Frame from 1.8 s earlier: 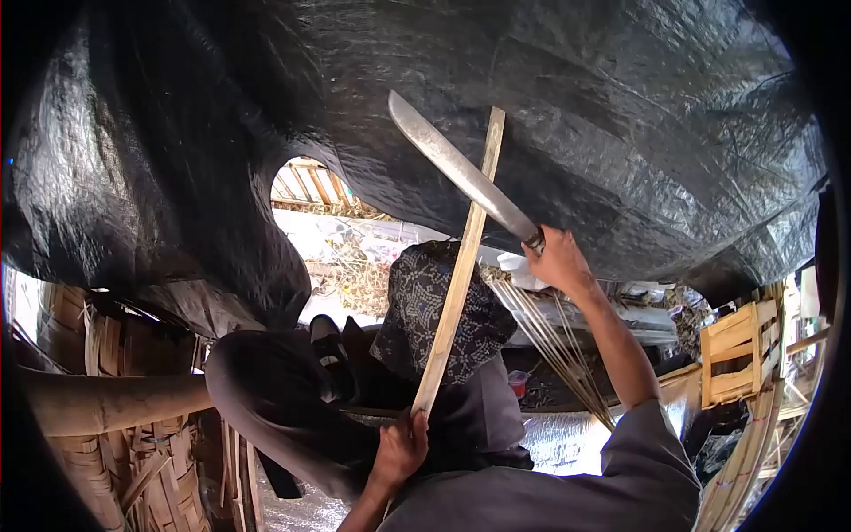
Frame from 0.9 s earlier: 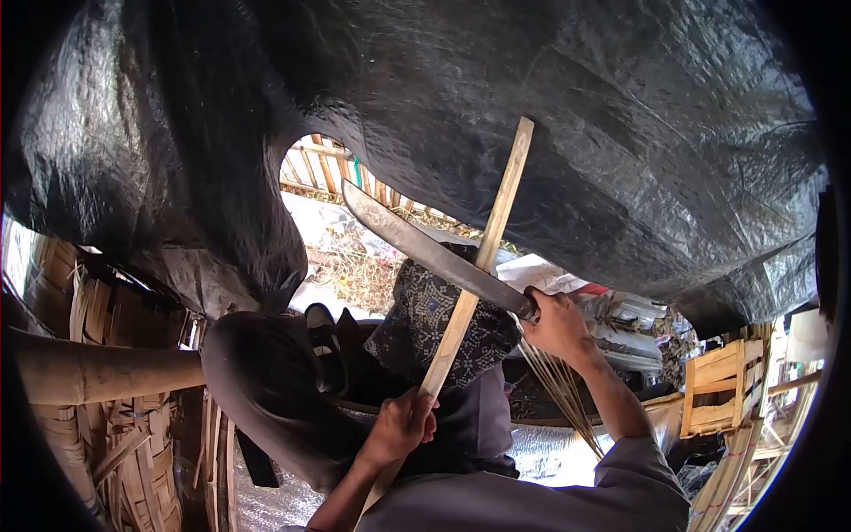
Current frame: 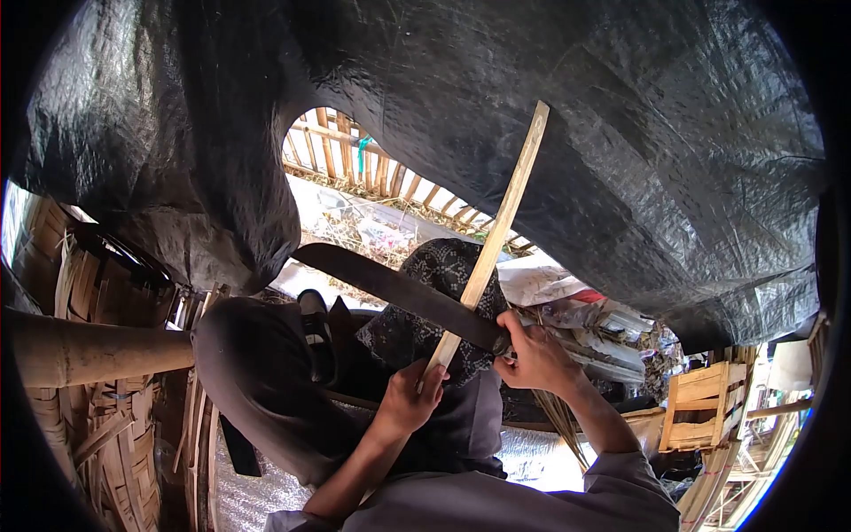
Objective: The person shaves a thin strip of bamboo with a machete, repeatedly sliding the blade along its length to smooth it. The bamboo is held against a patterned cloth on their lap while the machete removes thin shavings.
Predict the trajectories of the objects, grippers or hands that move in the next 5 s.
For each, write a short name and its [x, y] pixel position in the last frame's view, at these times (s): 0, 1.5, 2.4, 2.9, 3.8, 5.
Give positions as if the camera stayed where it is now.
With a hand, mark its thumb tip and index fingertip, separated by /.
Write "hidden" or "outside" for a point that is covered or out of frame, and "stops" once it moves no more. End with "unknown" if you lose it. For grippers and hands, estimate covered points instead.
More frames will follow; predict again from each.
long steel machete: [415, 297] [412, 329] [410, 338] [397, 309] [377, 324] [378, 332]
thin pale bamboo strip: [471, 295] [469, 322] [469, 312] [470, 302] [463, 304] [455, 306]
left hand: [443, 366]/[445, 380] [431, 387]/[434, 414] [425, 389]/[432, 414] [422, 389]/[430, 414] [417, 377]/[420, 415] [413, 367]/[417, 408]
right hand: [499, 357]/[504, 324] [488, 366]/[512, 346] [486, 359]/[508, 329] [478, 341]/[500, 312] [465, 355]/[486, 333] [462, 367]/[484, 337]

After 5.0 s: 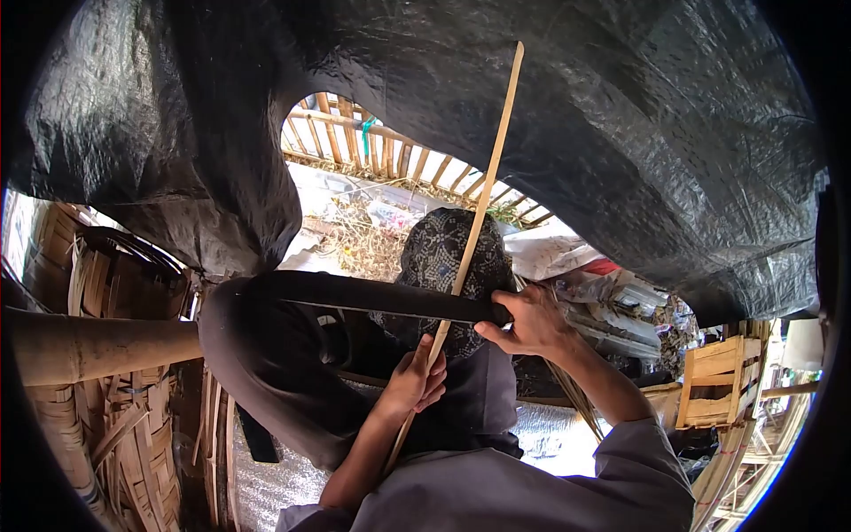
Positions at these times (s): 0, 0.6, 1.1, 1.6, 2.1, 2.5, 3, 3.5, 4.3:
long steel machete: [388, 298] [380, 295] [380, 295] [407, 304] [431, 297] [459, 265] [433, 306] [438, 272] [439, 178]
thin pale bamboo strip: [464, 266] [469, 261] [467, 263] [469, 259] [471, 257] [472, 255] [470, 254] [475, 249] [479, 243]
right hand: [475, 329]/[496, 299] [476, 325]/[496, 302] [474, 329]/[496, 300] [492, 339]/[515, 314] [516, 326]/[537, 303] [528, 310]/[547, 299] [521, 329]/[539, 302] [521, 313]/[540, 293] [511, 226]/[527, 225]

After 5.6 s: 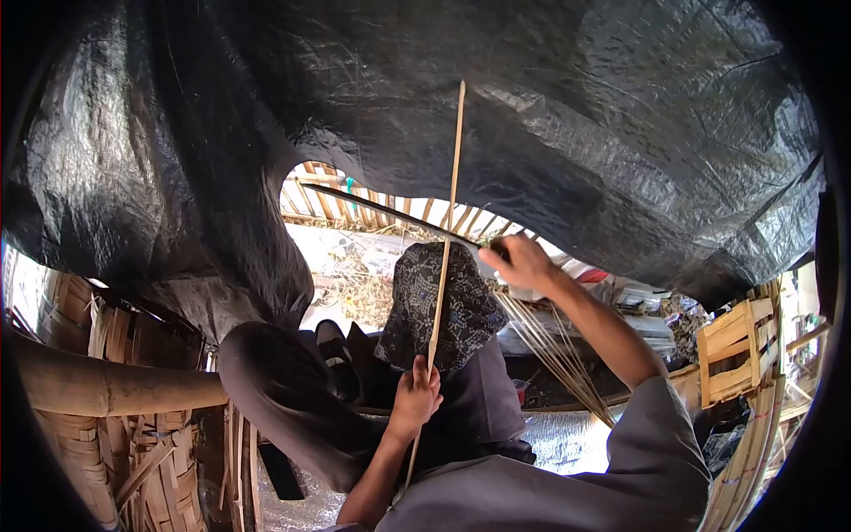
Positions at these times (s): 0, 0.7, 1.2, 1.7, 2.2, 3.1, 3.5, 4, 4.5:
long steel machete: [410, 219] [403, 270] [397, 288] [397, 304] [415, 314] [426, 257] [401, 309] [397, 292] [436, 237]
left hand: [414, 355]/[429, 387] [417, 358]/[429, 391] [416, 361]/[430, 392] [412, 358]/[425, 388] [417, 356]/[430, 387] [423, 358]/[435, 385] [424, 350]/[435, 376] [424, 342]/[436, 371] [428, 341]/[437, 373]
right hand: [478, 257]/[498, 258] [480, 288]/[500, 279] [474, 305]/[501, 287] [476, 322]/[494, 299] [493, 317]/[509, 297] [493, 296]/[510, 292] [476, 320]/[490, 291] [473, 315]/[488, 289] [492, 279]/[511, 279]

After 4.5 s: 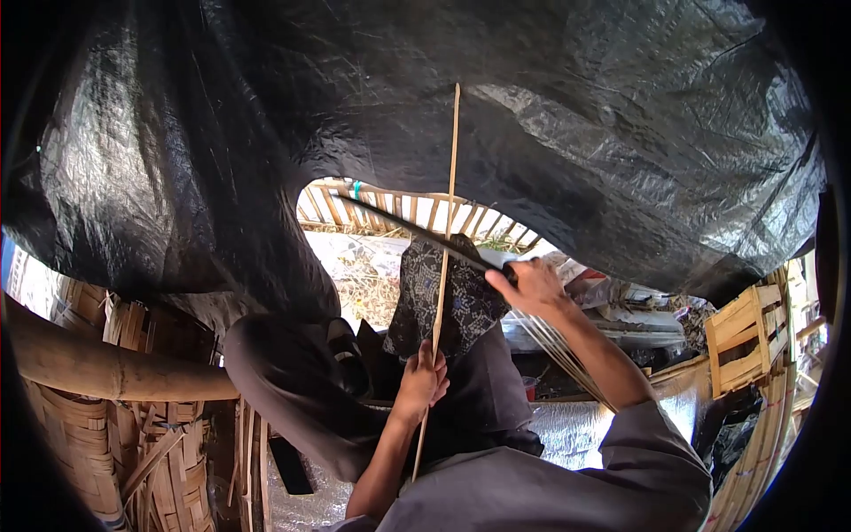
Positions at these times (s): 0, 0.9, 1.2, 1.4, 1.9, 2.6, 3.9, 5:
long steel machete: [432, 238] [427, 251] [403, 315] [405, 311] [403, 275] [408, 269] [471, 220] [485, 235]
thin pale bamboo strip: [443, 279] [445, 275] [449, 268] [449, 270] [444, 259] [439, 259] [432, 270] [427, 275]
left hand: [425, 339]/[434, 370] [426, 330]/[439, 360] [431, 326]/[440, 359] [431, 330]/[441, 361] [423, 329]/[434, 358] [420, 332]/[432, 360] [410, 345]/[427, 373] [430, 329]/[431, 344]
right hand: [487, 277]/[508, 277] [489, 282]/[509, 280] [475, 324]/[500, 301] [479, 313]/[508, 292] [474, 281]/[493, 269] [482, 291]/[502, 280] [503, 262]/[517, 273] [502, 331]/[511, 344]

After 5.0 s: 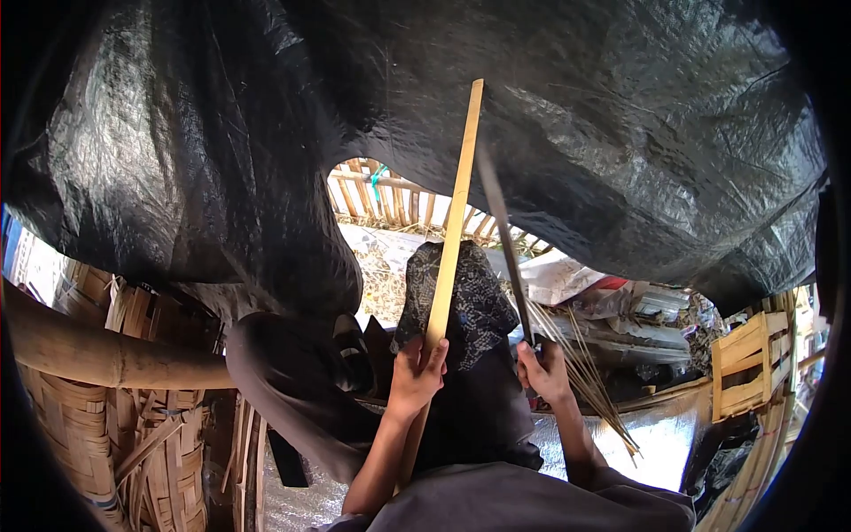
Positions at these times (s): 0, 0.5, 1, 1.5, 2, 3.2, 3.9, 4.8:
long steel machete: [507, 246] [417, 314] [415, 318] [430, 306] [431, 291] [439, 284] [424, 302] [457, 243]
thin pale bamboo strip: [444, 283] [448, 277] [448, 277] [451, 267] [455, 262] [457, 253] [459, 257] [456, 263]
right hand: [515, 346]/[523, 358] [481, 332]/[499, 302] [476, 333]/[482, 303] [477, 315]/[492, 281] [477, 299]/[491, 268] [474, 284]/[486, 254] [461, 305]/[483, 280] [478, 268]/[503, 268]

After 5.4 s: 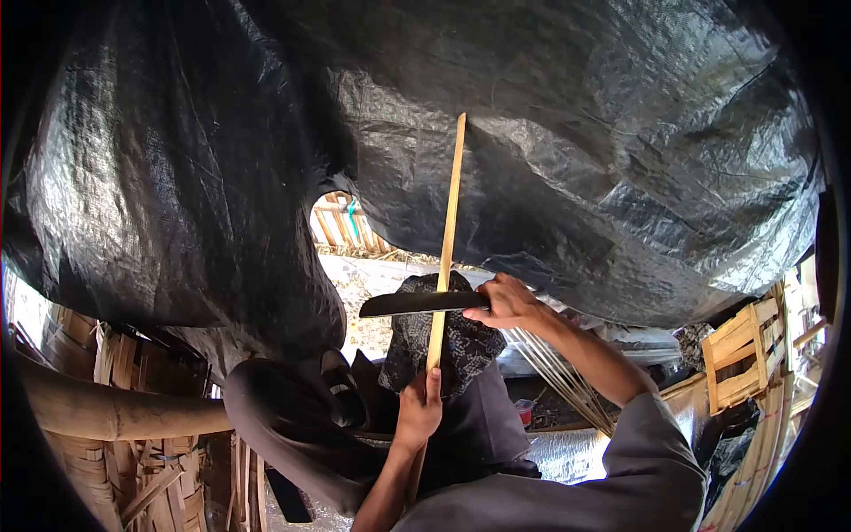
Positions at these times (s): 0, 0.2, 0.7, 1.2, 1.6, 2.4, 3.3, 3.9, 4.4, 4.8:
long steel machete: [441, 301] [435, 311] [440, 304] [452, 240] [447, 233] [429, 253] [449, 246] [462, 200] [461, 238] [457, 220]
thin pale bamboo strip: [437, 319] [440, 300] [438, 309] [440, 311] [439, 307] [440, 315] [444, 307] [445, 303] [446, 296] [448, 289]
right hand: [461, 319]/[484, 300] [457, 331]/[480, 310] [463, 315]/[485, 293] [465, 261]/[488, 271] [464, 254]/[488, 267] [453, 277]/[483, 265] [479, 250]/[484, 246] [472, 229]/[491, 248] [472, 246]/[487, 249] [474, 232]/[493, 231]

